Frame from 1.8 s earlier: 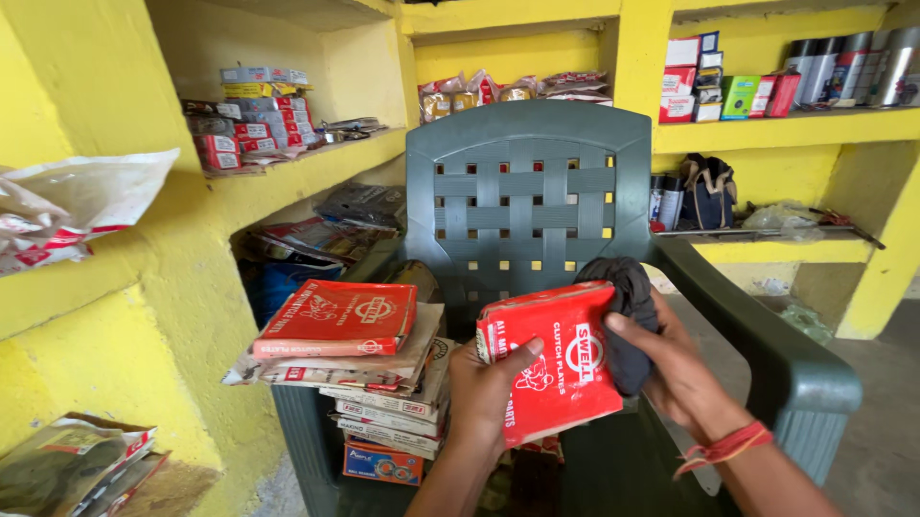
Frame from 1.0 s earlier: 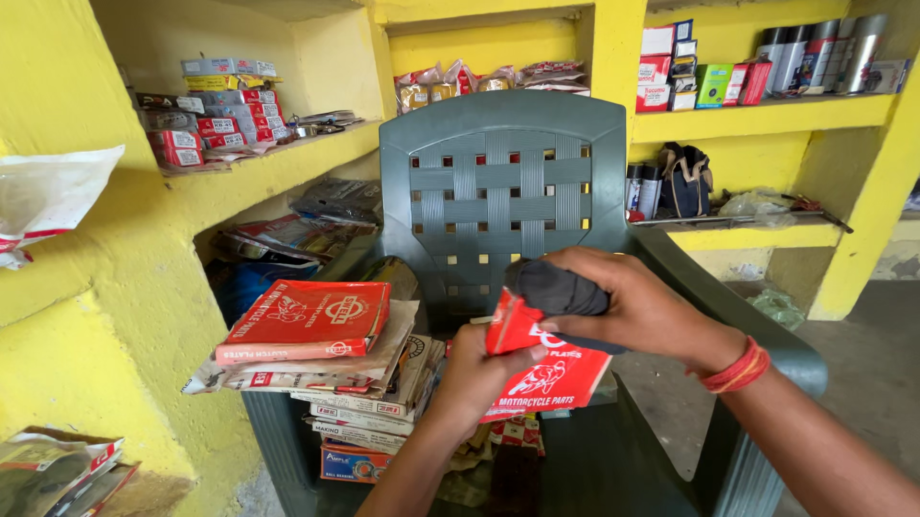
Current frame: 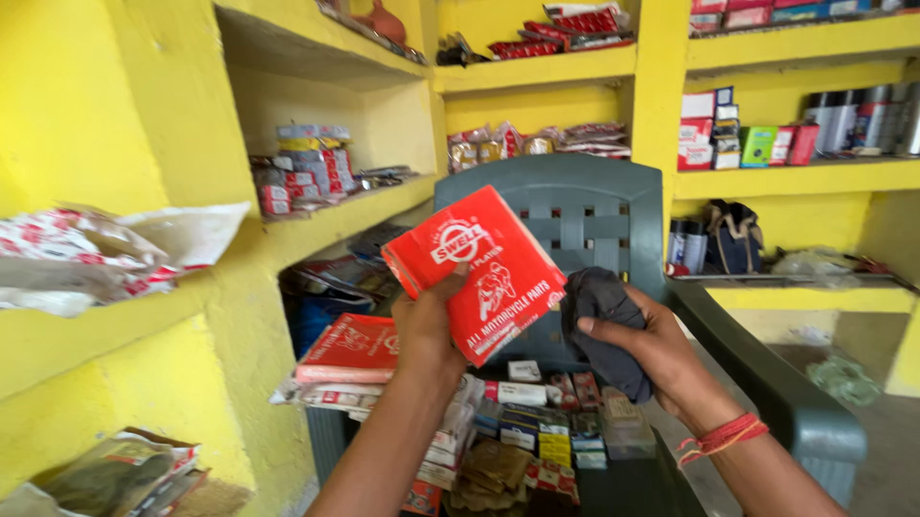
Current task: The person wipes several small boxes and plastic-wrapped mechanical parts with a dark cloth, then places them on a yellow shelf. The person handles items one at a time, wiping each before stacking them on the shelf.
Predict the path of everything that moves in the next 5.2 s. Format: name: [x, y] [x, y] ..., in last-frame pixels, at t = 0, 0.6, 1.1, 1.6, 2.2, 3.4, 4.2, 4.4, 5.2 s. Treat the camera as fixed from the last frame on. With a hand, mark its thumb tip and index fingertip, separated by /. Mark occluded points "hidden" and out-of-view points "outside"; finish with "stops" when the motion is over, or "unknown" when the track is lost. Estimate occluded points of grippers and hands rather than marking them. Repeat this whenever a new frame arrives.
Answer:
red Swell clutch plate box: [474, 273] [408, 256] [407, 292] [399, 273] [424, 311] [413, 324] [417, 324] [416, 330] [399, 329]
dark cloth: [607, 325] [501, 263] [488, 276] [526, 200] [487, 241] [482, 314] [492, 303] [573, 362] [584, 444]
left hand: [464, 264]/[456, 247] [352, 246]/[376, 243] [339, 306]/[350, 298] [352, 212]/[362, 217] [455, 247]/[456, 212] [370, 328]/[359, 324] [374, 328]/[363, 327] [373, 336]/[356, 338] [374, 331]/[353, 339]
right hand: [584, 320]/[581, 291] [495, 248]/[488, 253] [484, 266]/[483, 269] [532, 177]/[524, 190] [470, 248]/[469, 253] [468, 301]/[471, 312] [483, 293]/[482, 303] [544, 355]/[551, 346] [478, 286]/[486, 307]

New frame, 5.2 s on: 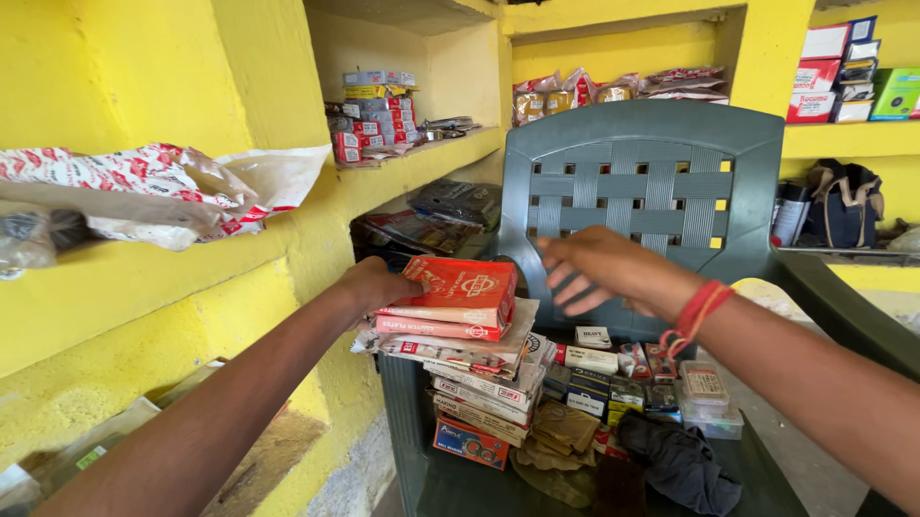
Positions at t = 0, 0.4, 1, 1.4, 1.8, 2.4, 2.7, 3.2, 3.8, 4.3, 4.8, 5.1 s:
red Swell clutch plate box: [453, 287] [466, 280] [494, 242] [546, 132] [592, 9] outside outside hidden outside outside outside outside
red Swell clutch plate box: [441, 326] [441, 326] [475, 270] [539, 139] outside outside hidden hidden outside outside outside outside
left hand: [427, 288]/[405, 295] [441, 277]/[421, 281] [462, 237]/[462, 241] [514, 120]/[524, 130] outside outside unknown
right hand: [545, 246]/[550, 269] [510, 267]/[515, 282] [540, 253]/[539, 265] [590, 127]/[577, 137] [643, 7]/[628, 22] outside outside unknown

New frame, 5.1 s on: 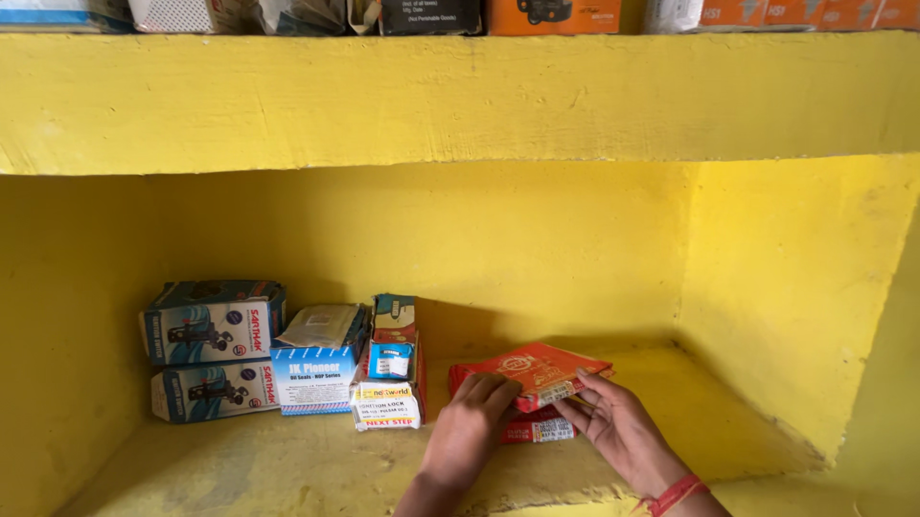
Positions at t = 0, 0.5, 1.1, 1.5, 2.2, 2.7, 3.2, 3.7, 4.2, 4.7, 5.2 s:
red Swell clutch plate box: [538, 373] [538, 360] [571, 339] [529, 370] [503, 369] [483, 381] [479, 383] [485, 378] [473, 377] [466, 361] [466, 361]
red Swell clutch plate box: [538, 428] [538, 428] [518, 405] [533, 426] [511, 414] [497, 422] [489, 430] [490, 422] [479, 420] [455, 402] [455, 402]
left hand: [513, 412]/[515, 388] [492, 400]/[486, 351] [475, 398]/[456, 366] [524, 448]/[455, 344] [494, 423]/[460, 369] [441, 415]/[439, 398] [447, 435]/[426, 410] [455, 427]/[446, 361] [412, 413]/[407, 399] [573, 406]/[550, 360] outside
right hand: [587, 375]/[576, 374] [584, 377]/[579, 368] [609, 360]/[606, 354] [558, 384]/[554, 364] [543, 393]/[537, 380] [518, 420]/[542, 371] [518, 431]/[539, 368] [518, 432]/[539, 363] [515, 428]/[515, 365] [619, 399]/[643, 338] outside

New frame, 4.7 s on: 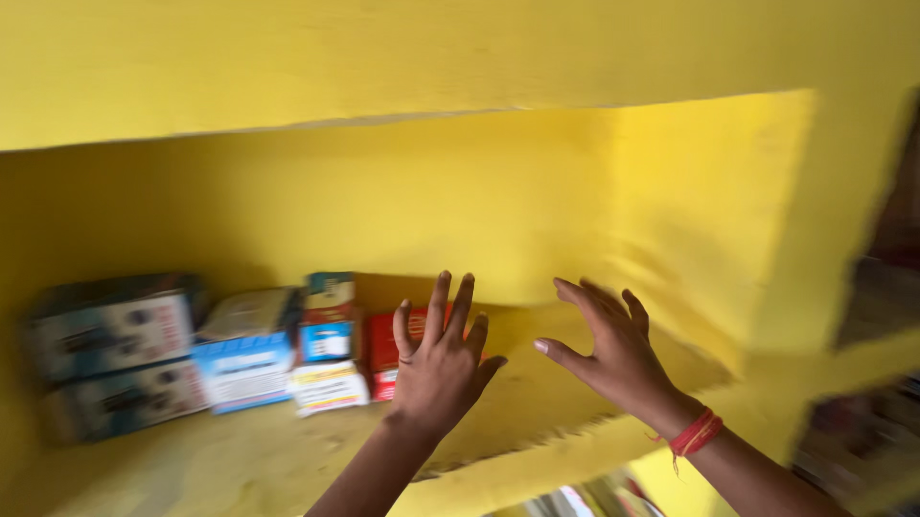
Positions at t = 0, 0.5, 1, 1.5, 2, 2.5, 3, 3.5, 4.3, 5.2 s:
bunch of plastic-wrapped plates with red labels: hidden outside outside outside outside outside outside outside [798, 497] [470, 323]
left hand: [499, 362]/[474, 320] [833, 493]/[815, 456] outside outside outside outside outside outside [746, 511]/[777, 482] [361, 328]/[378, 332]
right hand: [542, 348]/[561, 286] [879, 457]/[916, 411] outside outside outside outside outside outside [845, 475]/[810, 473] [497, 320]/[484, 326]

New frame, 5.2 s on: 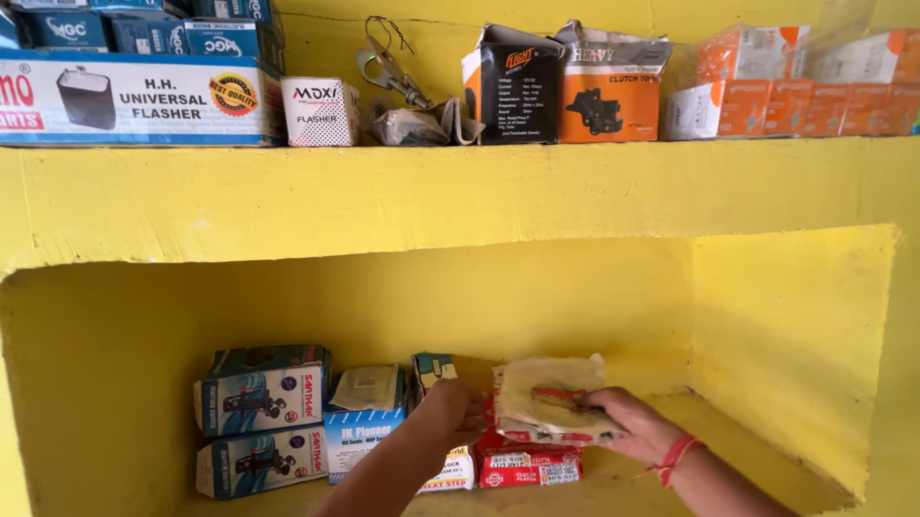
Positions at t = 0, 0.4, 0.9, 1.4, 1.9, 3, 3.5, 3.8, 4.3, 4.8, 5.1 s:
bunch of plastic-wrapped plates with red labels: [553, 399] [514, 405] [512, 417] [510, 411] [530, 395] stops
left hand: [474, 391]/[483, 396] [463, 405]/[470, 394] [467, 432]/[474, 427] [471, 450]/[464, 451] [439, 412]/[423, 354] [703, 431]/[700, 398] outside outside outside outside outside
right hand: [580, 397]/[567, 402] [537, 400]/[533, 406] [533, 394]/[547, 377] [534, 398]/[537, 381] [490, 375]/[494, 356] [711, 412]/[705, 374] outside outside outside outside outside

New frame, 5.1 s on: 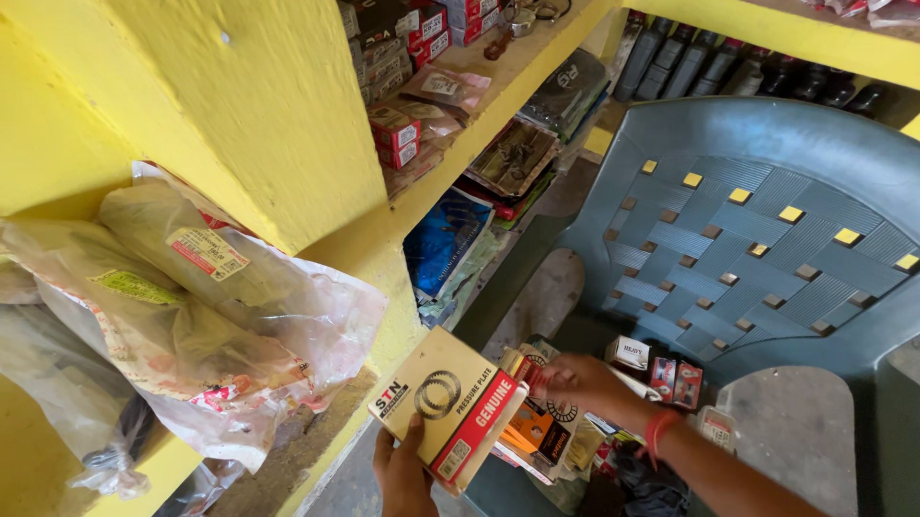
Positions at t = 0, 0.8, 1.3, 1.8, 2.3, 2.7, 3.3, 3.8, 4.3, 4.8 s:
cream and red STN pressure plate boxes: [447, 406] [467, 412] [505, 387] hidden hidden hidden hidden hidden hidden hidden
small orange boxes: [530, 425] [527, 447] [589, 342] [658, 189] hidden hidden hidden hidden hidden hidden
left hand: [416, 418]/[411, 412] [432, 417]/[426, 414] [454, 388]/[448, 377] [95, 480]/[226, 387] unknown
right hand: [535, 393]/[539, 384] [528, 465]/[528, 433] [582, 370]/[603, 346] [625, 268]/[686, 205] unknown

